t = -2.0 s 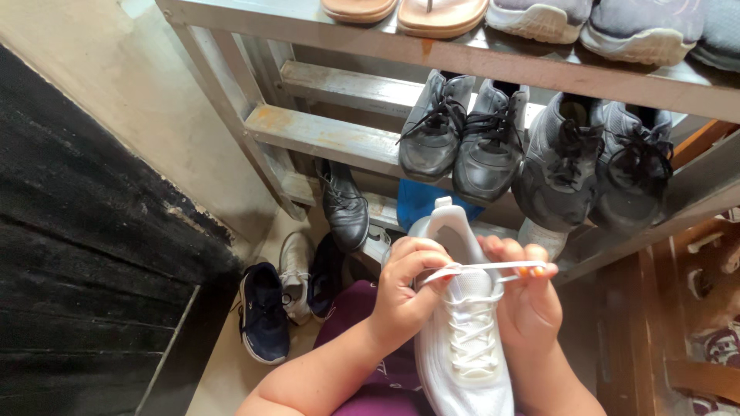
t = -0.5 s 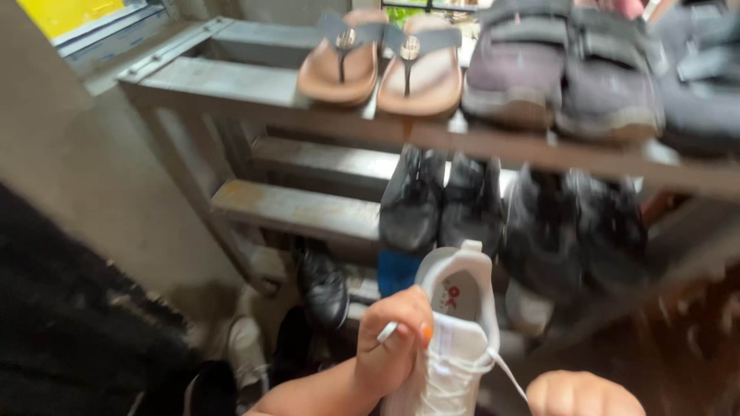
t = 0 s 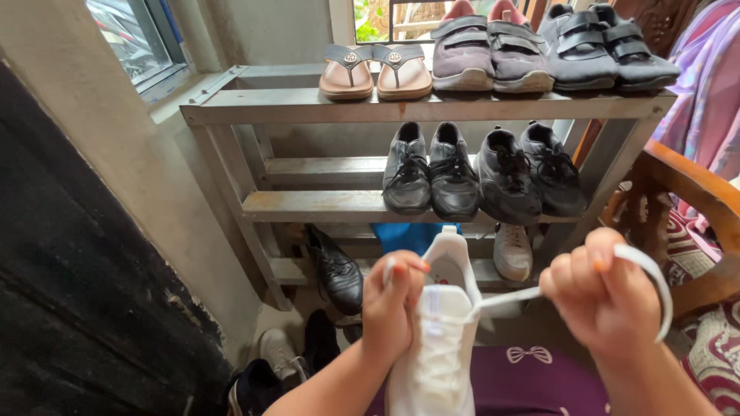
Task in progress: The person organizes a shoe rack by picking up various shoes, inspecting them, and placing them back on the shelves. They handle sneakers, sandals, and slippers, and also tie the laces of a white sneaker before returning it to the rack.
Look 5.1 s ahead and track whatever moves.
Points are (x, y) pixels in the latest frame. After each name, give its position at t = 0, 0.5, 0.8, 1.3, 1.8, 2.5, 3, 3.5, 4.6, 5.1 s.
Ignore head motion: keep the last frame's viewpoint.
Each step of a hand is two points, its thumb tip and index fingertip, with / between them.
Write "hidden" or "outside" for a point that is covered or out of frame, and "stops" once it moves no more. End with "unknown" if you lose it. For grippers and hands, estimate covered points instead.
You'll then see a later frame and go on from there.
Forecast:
white lace-up sneaker: (437, 335) (446, 356) (467, 350) (477, 303) (416, 300) (251, 125) (214, 105) hidden hidden hidden
white lace-up sneaker: (281, 355) (281, 355) (281, 355) (281, 355) (281, 355) (281, 355) (281, 355) (281, 355) (444, 273) (487, 282)
navy sneaker with white sole: (254, 391) (254, 391) (254, 391) (254, 391) (254, 391) (254, 391) (254, 391) outside (302, 392) (302, 392)
left hand: (397, 266)/(419, 267) (397, 268)/(418, 272) (419, 265)/(439, 266) (423, 236)/(430, 228) (385, 267)/(371, 244) (224, 144)/(161, 101) (283, 355)/(272, 348) (304, 415)/(296, 407) (395, 297)/(401, 278) (443, 292)/(445, 298)
right hand: (623, 253)/(605, 270) (631, 235)/(611, 255) (471, 257)/(451, 235) (471, 266)/(466, 258) (398, 254)/(390, 238) (297, 208)/(274, 202) (256, 115)/(231, 105) unknown

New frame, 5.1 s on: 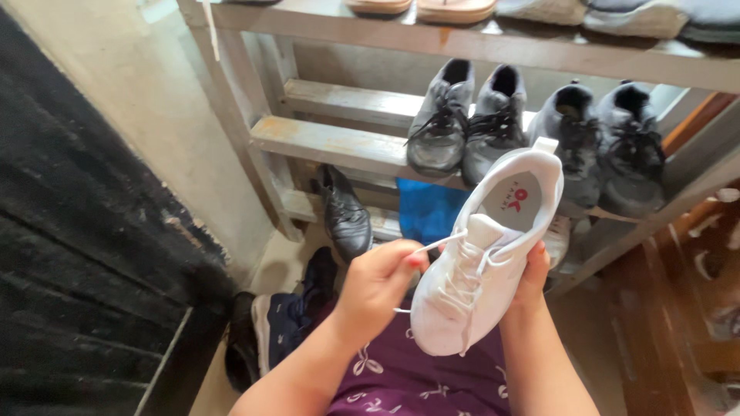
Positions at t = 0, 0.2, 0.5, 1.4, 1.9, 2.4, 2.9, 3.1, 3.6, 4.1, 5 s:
white lace-up sneaker: hidden (249, 4) (249, 4) (249, 4) outside outside outside outside outside stops
white lace-up sneaker: (486, 254) (503, 264) (492, 270) (391, 219) outside outside outside outside outside outside outside
tan flip-flop with black straps: (379, 6) (379, 6) (379, 6) (379, 6) (379, 6) (379, 6) (379, 6) (379, 6) (379, 6) outside outside
left hand: (420, 261)/(423, 267) (409, 276)/(412, 270) (484, 284)/(495, 259) (389, 123)/(391, 117) outside outside outside outside outside outside (345, 103)/(311, 38)
right hand: (544, 248)/(484, 216) (554, 255)/(495, 225) (536, 259)/(477, 233) (407, 286)/(431, 260) (355, 1)/outside (319, 6)/outside outside outside (341, 16)/outside outside (374, 146)/(368, 115)

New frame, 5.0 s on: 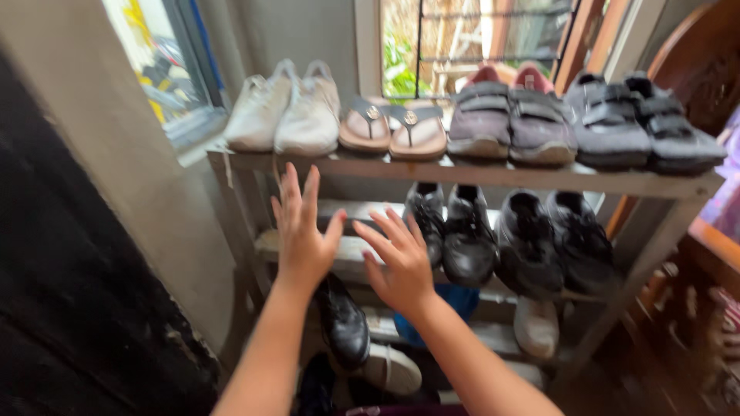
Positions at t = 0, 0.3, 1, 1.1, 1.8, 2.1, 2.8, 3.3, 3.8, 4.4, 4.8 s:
shiny black lace-up shoe: (424, 222) (424, 222) (414, 227) (406, 226) (281, 221) (289, 217) (302, 230) stops
shiny black lace-up shoe: (468, 235) (468, 235) (460, 235) (454, 235) (323, 216) (327, 216) (343, 230) stops
dark grey lace-up sneaker: (528, 243) (528, 243) (528, 243) (528, 243) (528, 243) (528, 243) (528, 243) (540, 249) (534, 242) (381, 222) (382, 225)
dark grey lace-up sneaker: (580, 243) (580, 243) (580, 243) (580, 243) (580, 243) (580, 243) (580, 243) (594, 247) (590, 237) (428, 221) (430, 226)
left hand: (343, 217)/(316, 175) (369, 318)/(361, 292) (409, 268)/(419, 250) (397, 267)/(406, 248) (275, 268)/(281, 245) (276, 266)/(279, 234) (407, 356)/(385, 324) (539, 282)/(546, 312) (530, 275)/(528, 292) (381, 249)/(384, 265) (373, 243)/(389, 269)
right hand: (369, 249)/(363, 225) (485, 304)/(486, 287) (472, 288)/(462, 268) (469, 286)/(458, 268) (334, 257)/(321, 243) (326, 264)/(314, 248) (510, 329)/(514, 321) (628, 288)/(602, 308) (600, 277)/(585, 287) (445, 250)/(433, 264) (432, 253)/(418, 274)

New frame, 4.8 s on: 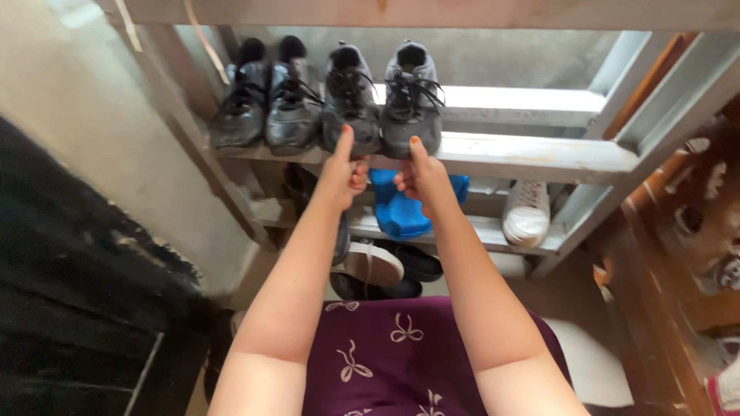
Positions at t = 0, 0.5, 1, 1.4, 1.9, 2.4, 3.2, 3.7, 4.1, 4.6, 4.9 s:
dark grey lace-up sneaker: (350, 102) (358, 120) stops
dark grey lace-up sneaker: (412, 101) (417, 121) stops
blue fabric tote bag: (407, 206) (407, 206) (407, 206) (425, 201) (415, 209) (439, 230) (445, 251) (449, 274) (450, 283) (459, 295) (456, 291)
left hand: (346, 129)/(366, 159) (333, 241)/(339, 240) (382, 270)/(380, 266) (412, 213)/(387, 197) (425, 226)/(402, 209) (418, 287)/(425, 268) (418, 310)/(425, 305) (414, 335)/(405, 318) (419, 342)/(430, 342) (438, 353)/(443, 353) (446, 356)/(451, 355)
right hand: (416, 139)/(400, 165) (450, 235)/(444, 232) (418, 243)/(414, 229) (459, 237)/(458, 230) (437, 237)/(446, 220) (473, 215)/(476, 209) (490, 254)/(479, 240) (495, 289)/(481, 268) (524, 321)/(535, 303) (482, 335)/(477, 292) (483, 328)/(479, 283)

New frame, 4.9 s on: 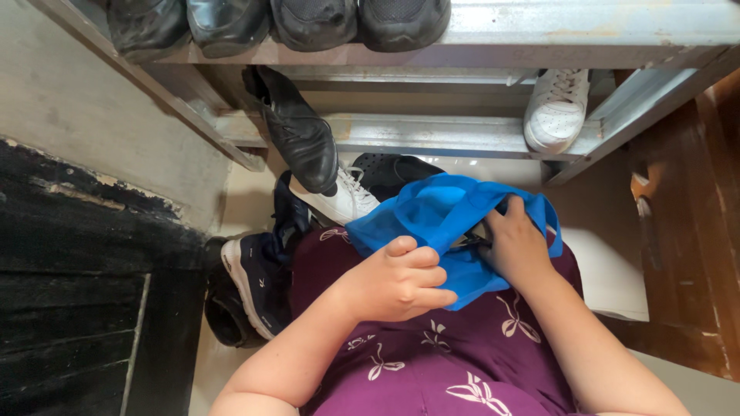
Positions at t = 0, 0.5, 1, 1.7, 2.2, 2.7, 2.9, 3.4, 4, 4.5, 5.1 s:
blue fabric tote bag: (451, 231) (447, 224) (468, 231) (473, 233) (473, 249) (470, 239) (473, 229) (354, 191) (369, 151) (322, 200) (322, 200)
tan strap sandal: hidden hidden hidden hidden hidden hidden hidden (589, 212) (702, 207) (533, 233) (474, 254)
tan strap sandal: hidden hidden hidden hidden hidden hidden hidden (512, 152) (646, 114) (473, 186) (461, 183)
left hand: (437, 299)/(442, 301) (446, 287)/(454, 289) (413, 250)/(417, 241) (359, 174)/(390, 169) (368, 162)/(386, 154) (333, 128)/(345, 133) (313, 134)/(326, 134) (238, 190)/(247, 179) (277, 105)/(274, 108) (418, 190)/(433, 165) (422, 300)/(434, 227)
right hand: (482, 254)/(482, 206) (479, 239)/(475, 211) (488, 253)/(485, 227) (501, 222)/(503, 202) (462, 220)/(454, 195) (468, 213)/(458, 184) (475, 207)/(465, 175) (633, 186)/(661, 150) outside (603, 187)/(587, 170) (531, 195)/(532, 160)

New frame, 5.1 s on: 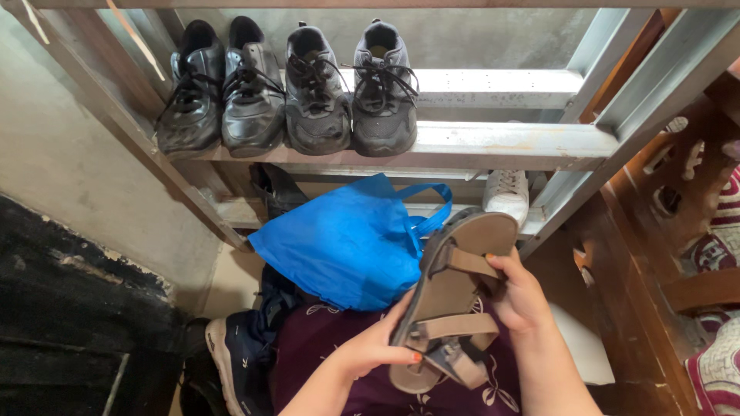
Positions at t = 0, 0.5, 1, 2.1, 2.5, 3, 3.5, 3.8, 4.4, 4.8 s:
blue fabric tote bag: (343, 245) (343, 245) (343, 245) (343, 245) (343, 245) (343, 245) (343, 245) (343, 245) (342, 250) (370, 261)
tan strap sandal: (453, 303) (394, 329) (410, 302) (426, 267) (544, 134) (559, 111) stops
tan strap sandal: (437, 248) (365, 396) (369, 338) (378, 283) (397, 273) (399, 262) (414, 246) (504, 185) (468, 107) (472, 114)
left hand: (412, 355)/(418, 289) (322, 336)/(367, 309) (324, 228)/(368, 248) (348, 258)/(360, 250) (333, 257)/(342, 245) (328, 252)/(341, 238) (331, 244)/(343, 224) (374, 260)/(351, 224) (330, 280)/(322, 233) (343, 257)/(341, 249)
right hand: (495, 257)/(492, 230) (487, 293)/(459, 270) (504, 321)/(479, 302) (514, 295)/(506, 273) (603, 210)/(590, 194) (600, 156)/(586, 163) (500, 275)/(501, 240) (551, 252)/(574, 241) (491, 165)/(486, 140) (411, 291)/(424, 227)

